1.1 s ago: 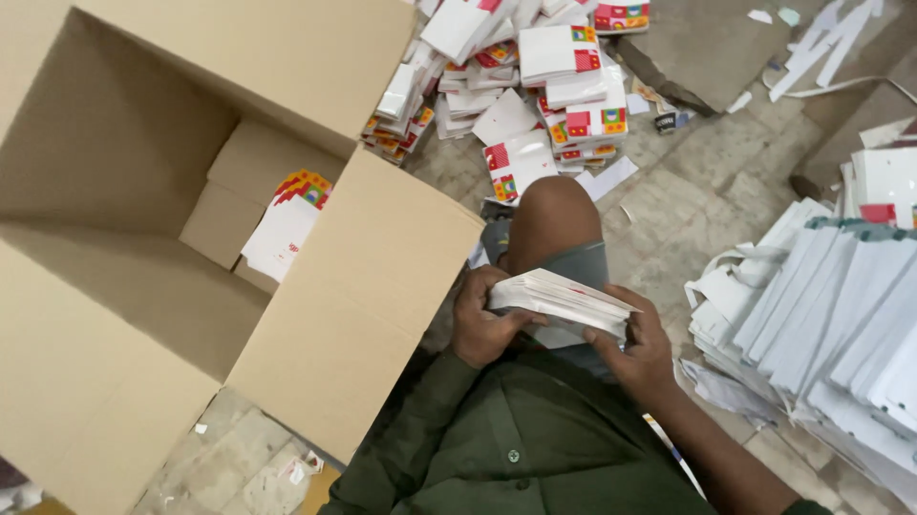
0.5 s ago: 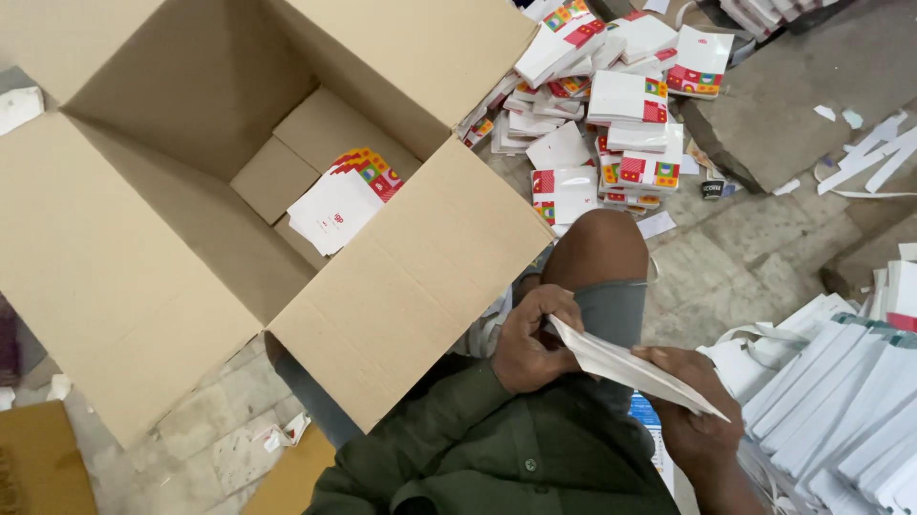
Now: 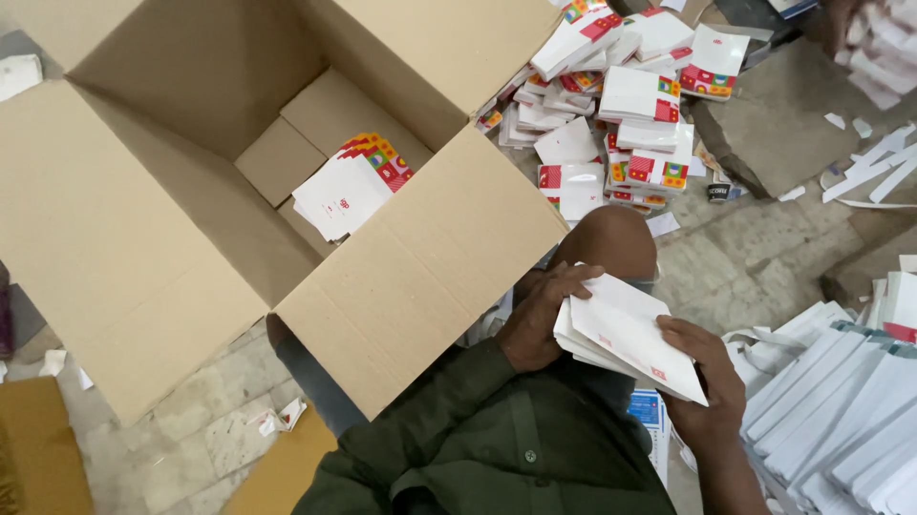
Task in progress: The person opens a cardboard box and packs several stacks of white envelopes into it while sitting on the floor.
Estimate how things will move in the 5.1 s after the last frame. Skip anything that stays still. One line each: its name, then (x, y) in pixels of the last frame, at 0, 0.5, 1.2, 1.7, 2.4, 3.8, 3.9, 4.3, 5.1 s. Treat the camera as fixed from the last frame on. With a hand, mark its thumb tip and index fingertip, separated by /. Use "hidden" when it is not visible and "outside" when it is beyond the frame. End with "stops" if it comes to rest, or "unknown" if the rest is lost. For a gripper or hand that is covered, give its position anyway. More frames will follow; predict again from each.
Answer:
stack of white envelopes with colorful flaps: (628, 336) (639, 358) (623, 348) (638, 373) (633, 350) (634, 344) (631, 345) (619, 343) (657, 314)
left hand: (592, 334)/(588, 290) (604, 347)/(610, 306) (584, 329)/(592, 302) (588, 335)/(599, 320) (600, 340)/(609, 332) (581, 329)/(585, 291) (575, 327)/(579, 295) (566, 322)/(571, 299) (584, 337)/(584, 313)
right hand: (649, 364)/(667, 335) (643, 365)/(678, 353) (626, 361)/(650, 336) (647, 368)/(654, 344) (645, 359)/(698, 323) (647, 354)/(673, 336) (645, 356)/(670, 335) (637, 353)/(652, 328) (666, 348)/(681, 323)

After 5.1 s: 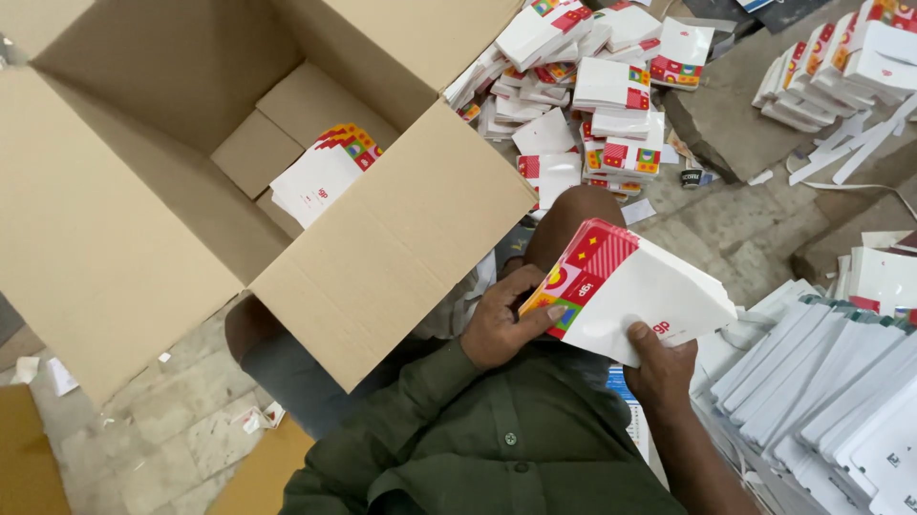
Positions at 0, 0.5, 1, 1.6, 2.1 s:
stack of white envelopes with colorful flaps: (626, 290) (599, 257) (512, 226) (514, 236) (311, 213)
left hand: (557, 315)/(557, 293) (568, 345)/(573, 309) (466, 324)/(466, 317) (408, 327)/(403, 274) (291, 312)/(327, 283)
right hand: (637, 324)/(649, 300) (618, 299)/(630, 260) (549, 294)/(546, 250) (564, 257)/(552, 217) (369, 61)/(387, 45)

